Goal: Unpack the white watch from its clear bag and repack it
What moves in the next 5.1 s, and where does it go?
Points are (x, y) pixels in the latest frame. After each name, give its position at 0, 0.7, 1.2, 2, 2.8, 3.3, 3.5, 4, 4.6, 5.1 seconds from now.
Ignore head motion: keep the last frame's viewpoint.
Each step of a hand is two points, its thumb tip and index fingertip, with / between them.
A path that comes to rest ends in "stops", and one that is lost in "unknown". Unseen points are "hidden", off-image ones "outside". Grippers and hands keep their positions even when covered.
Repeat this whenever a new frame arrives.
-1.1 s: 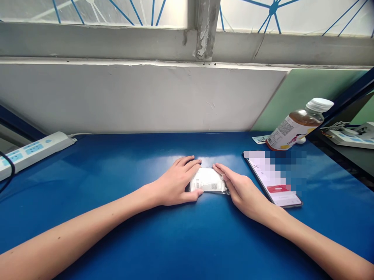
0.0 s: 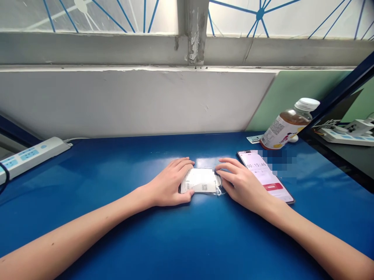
right hand: (222, 177)/(214, 179) (219, 182)/(208, 176) (215, 187)/(210, 180) (215, 184)/(211, 181) (216, 183)/(212, 180) (218, 180)/(215, 176) (222, 178)/(219, 175) (217, 185)/(212, 176) (217, 184)/(212, 174) (224, 179)/(219, 175)

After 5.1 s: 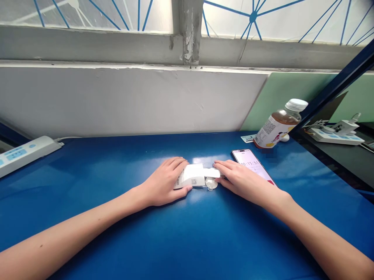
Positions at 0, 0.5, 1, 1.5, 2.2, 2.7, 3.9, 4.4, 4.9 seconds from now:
white wristwatch: (212, 173) (212, 171) (213, 154) (206, 165) (179, 146) (188, 148) (186, 142) (188, 151) (198, 140)
left hand: (190, 187)/(192, 168) (190, 186)/(191, 168) (189, 187)/(191, 163) (196, 186)/(203, 162) (197, 159)/(205, 172) (197, 162)/(208, 180) (199, 166)/(195, 174) (199, 168)/(212, 178) (187, 175)/(217, 180)
right hand: (218, 178)/(213, 174) (229, 173)/(208, 163) (232, 162)/(218, 145) (222, 174)/(208, 161) (167, 136)/(176, 149) (176, 135)/(163, 135) (189, 124)/(174, 129) (178, 133)/(166, 136) (192, 121)/(185, 119)

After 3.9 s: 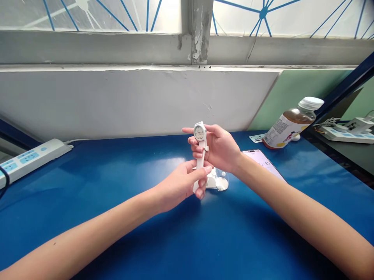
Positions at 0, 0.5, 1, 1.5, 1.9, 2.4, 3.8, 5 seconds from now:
white wristwatch: (200, 143) (203, 153) (211, 141) (196, 142) (193, 153) (202, 151) (202, 154) (211, 174)
left hand: (214, 168)/(209, 176) (215, 170)/(228, 180) (208, 178)/(233, 182) (203, 158)/(210, 150) (211, 163)/(211, 171) (220, 165)/(223, 178) (211, 159)/(220, 176) (209, 182)/(209, 151)
right hand: (202, 124)/(186, 130) (192, 135)/(180, 137) (204, 122)/(197, 120) (192, 129)/(186, 128) (184, 142)/(177, 144) (193, 128)/(179, 137) (202, 119)/(181, 134) (226, 181)/(216, 171)

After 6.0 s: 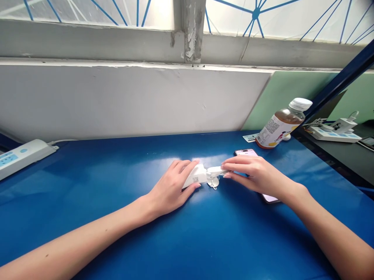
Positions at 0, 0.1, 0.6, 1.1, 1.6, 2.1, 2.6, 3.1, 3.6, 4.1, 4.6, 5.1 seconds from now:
left hand: (198, 184)/(201, 164) (198, 186)/(202, 166) (199, 187)/(203, 171) (199, 186)/(201, 171) (201, 193)/(200, 168) stops
right hand: (227, 175)/(222, 173) (225, 178)/(219, 174) (217, 180)/(211, 171) (213, 200)/(204, 171) (219, 180)/(212, 165) (213, 193)/(203, 178) (213, 189)/(200, 175) (211, 192)/(200, 171) (213, 190)/(200, 175) (207, 203)/(200, 173) (204, 213)/(201, 174) (207, 191)/(200, 175)

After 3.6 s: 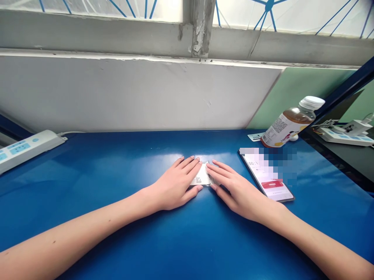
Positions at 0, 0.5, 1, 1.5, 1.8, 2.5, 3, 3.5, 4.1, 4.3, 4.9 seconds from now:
white wristwatch: hidden hidden hidden hidden hidden hidden hidden (204, 181) (215, 173) (212, 174) (210, 176)
clear plastic bag with white label: (201, 174) (201, 174) (200, 174) (201, 174) (200, 173) (200, 174) (202, 176) (208, 176) (214, 176) stops
left hand: (201, 188)/(203, 165) (202, 187)/(203, 165) (200, 189)/(203, 165) (201, 188)/(203, 165) (199, 188)/(205, 166) (202, 187)/(203, 163) (204, 190)/(202, 167) (199, 188)/(209, 171) (202, 196)/(201, 151) (200, 196)/(207, 160) (201, 199)/(207, 170)
right hand: (214, 186)/(202, 171) (209, 199)/(203, 169) (205, 208)/(203, 170) (209, 187)/(202, 171) (209, 184)/(202, 173) (208, 181)/(201, 176) (227, 176)/(209, 164) (229, 169)/(221, 171) (226, 160)/(218, 157) (225, 164)/(214, 155) (219, 184)/(213, 165)

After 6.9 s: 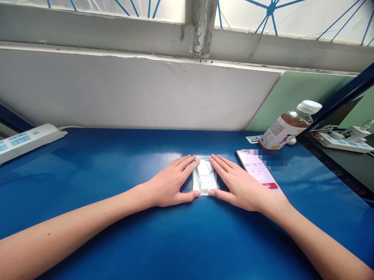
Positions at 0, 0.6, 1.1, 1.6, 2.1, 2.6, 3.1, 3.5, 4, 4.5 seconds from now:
right hand: (209, 193)/(209, 161) (209, 194)/(209, 161) (209, 194)/(209, 161) (208, 194)/(209, 160) (209, 194)/(208, 160) (213, 180)/(213, 159) (217, 186)/(211, 161) stops

